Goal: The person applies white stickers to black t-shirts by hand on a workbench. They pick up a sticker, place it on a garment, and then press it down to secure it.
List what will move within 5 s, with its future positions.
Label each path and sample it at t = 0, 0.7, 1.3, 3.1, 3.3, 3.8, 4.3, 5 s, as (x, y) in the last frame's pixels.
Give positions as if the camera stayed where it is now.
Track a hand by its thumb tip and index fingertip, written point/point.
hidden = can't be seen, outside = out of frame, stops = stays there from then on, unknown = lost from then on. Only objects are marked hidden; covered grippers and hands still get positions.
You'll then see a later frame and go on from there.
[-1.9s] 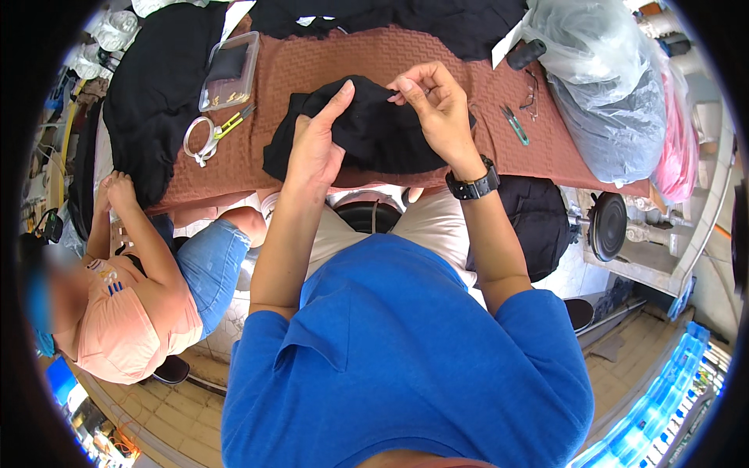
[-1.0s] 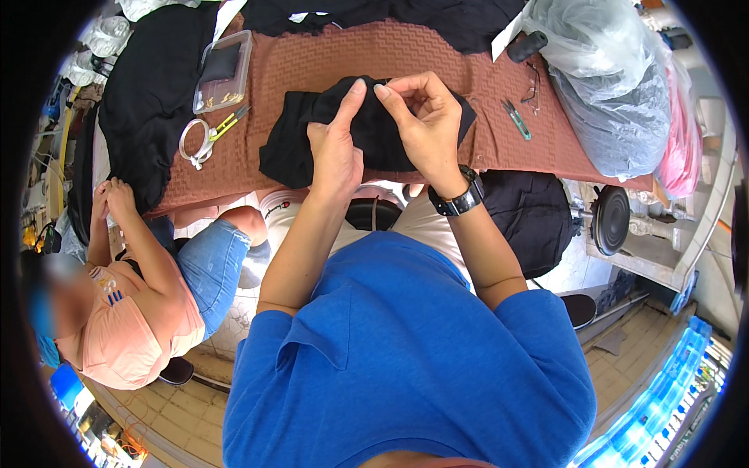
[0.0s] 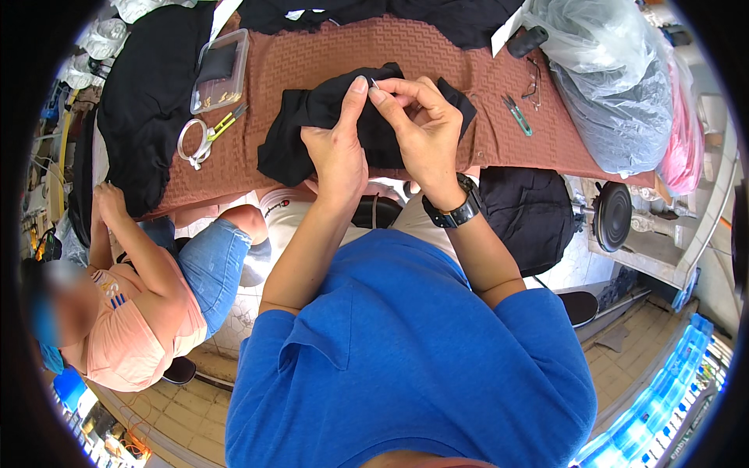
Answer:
thin sewing needle with thread: (374, 83) (373, 83) (371, 86) (359, 83) (359, 83) (362, 86) (364, 87) (375, 84)
right hand: (372, 96)/(376, 88) (373, 95)/(373, 86) (372, 98)/(372, 89) (362, 93)/(362, 85) (361, 91)/(361, 84) (383, 84)/(388, 77) (380, 85)/(379, 81) (370, 74)/(374, 68)

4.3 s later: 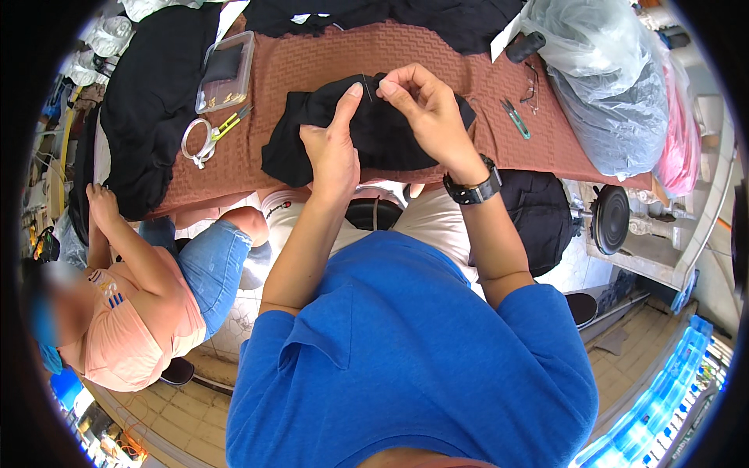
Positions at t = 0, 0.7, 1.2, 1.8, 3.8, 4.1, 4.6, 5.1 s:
thin sewing needle with thread: (367, 89) (379, 86) (375, 81) (363, 76) hidden hidden (339, 79) (341, 79)
left hand: (357, 91)/(356, 84) (376, 95)/(372, 89) (376, 93)/(372, 92) (361, 83)/(360, 81) (357, 110)/(354, 106) (340, 94)/(349, 100) (325, 89)/(344, 89) (329, 91)/(345, 85)
right hand: (383, 88)/(382, 84) (374, 76)/(378, 70) (367, 72)/(374, 67) (372, 116)/(382, 112) unknown

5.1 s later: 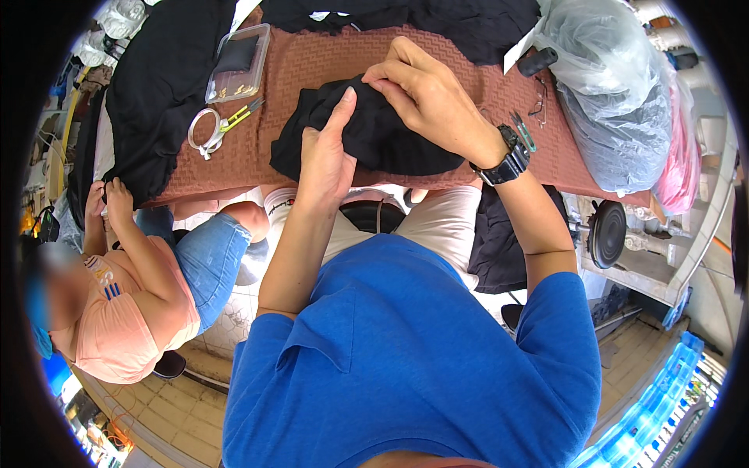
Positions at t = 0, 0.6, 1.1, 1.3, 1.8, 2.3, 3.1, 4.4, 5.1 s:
thin sewing needle with thread: (362, 80) (378, 71) (359, 86) (358, 85) (361, 84) (360, 82) hidden hidden (361, 94)
left hand: (349, 90)/(364, 87) (353, 91)/(358, 99) (344, 90)/(348, 112) (345, 84)/(352, 105) (349, 89)/(355, 109) (364, 90)/(366, 92) (331, 96)/(350, 92) (334, 88)/(337, 95) (340, 88)/(354, 88)
right hand: (379, 90)/(376, 77) (393, 74)/(389, 65) (376, 90)/(369, 80) (377, 88)/(370, 78) (380, 87)/(372, 78) (370, 83)/(374, 70) (396, 130)/(397, 82) (379, 120)/(391, 104) (398, 77)/(398, 55)

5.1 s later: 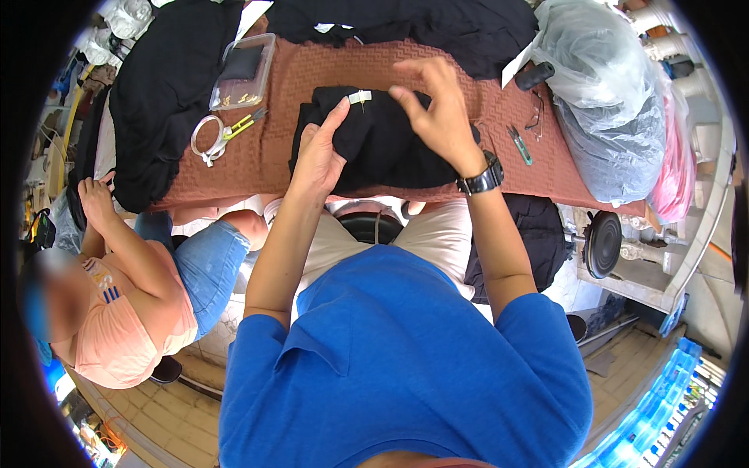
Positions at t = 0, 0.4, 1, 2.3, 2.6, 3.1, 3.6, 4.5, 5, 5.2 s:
thin sewing needle with thread: (363, 108) (361, 114) hidden (392, 128) (390, 120) stops
left hand: (343, 101)/(357, 101) (348, 110)/(358, 114) (376, 132)/(386, 137) (376, 113)/(384, 109) (375, 112)/(386, 107) (371, 113)/(381, 110) stops
right hand: (399, 92)/(400, 70) (371, 115)/(369, 103) (587, 279)/(570, 268) (395, 139)/(396, 134) (394, 132)/(396, 125) (391, 131)/(393, 122) stops

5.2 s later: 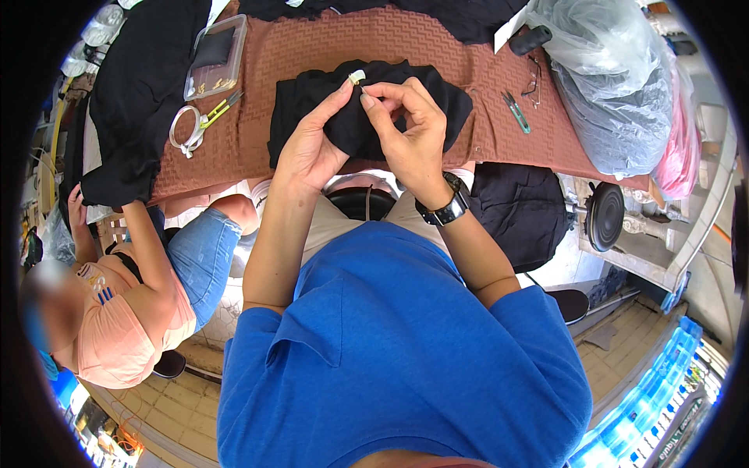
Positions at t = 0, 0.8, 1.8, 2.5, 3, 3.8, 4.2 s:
black t-shirt with small white sticker: (364, 117) (364, 118) (369, 116) (362, 115) (348, 113) (355, 119) (353, 118)
thin sewing needle with thread: (362, 89) (360, 89) (349, 80) hidden hidden (349, 81) (345, 80)
left hand: (345, 88)/(360, 81) (343, 88)/(360, 81) (341, 90)/(350, 86) (331, 81)/(330, 86) (324, 75)/(340, 68) (326, 77)/(338, 73) (324, 76)/(337, 74)
right hand: (366, 103)/(368, 93) (365, 101)/(366, 92) (380, 77)/(379, 63) unknown

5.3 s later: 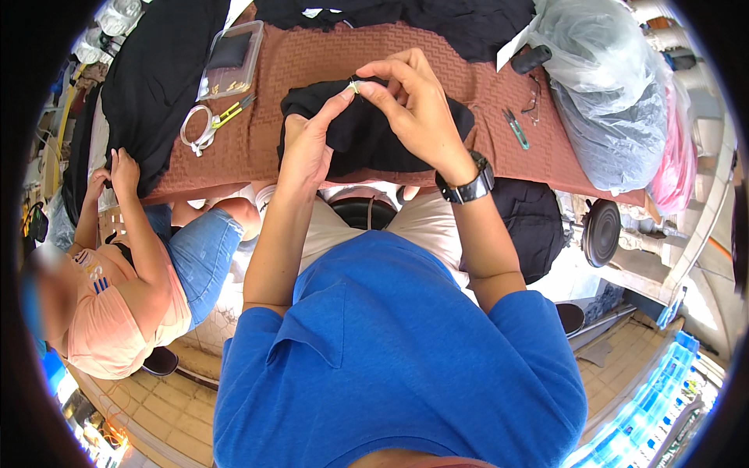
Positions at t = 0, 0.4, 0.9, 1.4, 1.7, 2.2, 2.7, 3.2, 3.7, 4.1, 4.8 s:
thin sewing needle with thread: (352, 80) (354, 83) (357, 88) (359, 93) (360, 92) (359, 94) (356, 97) (352, 93) (358, 92) (362, 92) hidden
left hand: (346, 95)/(352, 89) (347, 95)/(345, 96) (338, 89)/(345, 87) (340, 88)/(350, 82) (341, 89)/(351, 85) (342, 91)/(351, 91) (344, 93)/(352, 92) (353, 95)/(351, 99) (335, 93)/(325, 110) (341, 87)/(345, 81) (343, 91)/(345, 86)
right hand: (365, 91)/(366, 75) (416, 3)/(408, 2) (426, 121)/(422, 98) (362, 105)/(362, 98) (363, 105)/(362, 98) (362, 105)/(360, 100) (358, 106)/(358, 102) (359, 99)/(364, 90) (651, 87)/(635, 48) (369, 100)/(366, 90) unknown

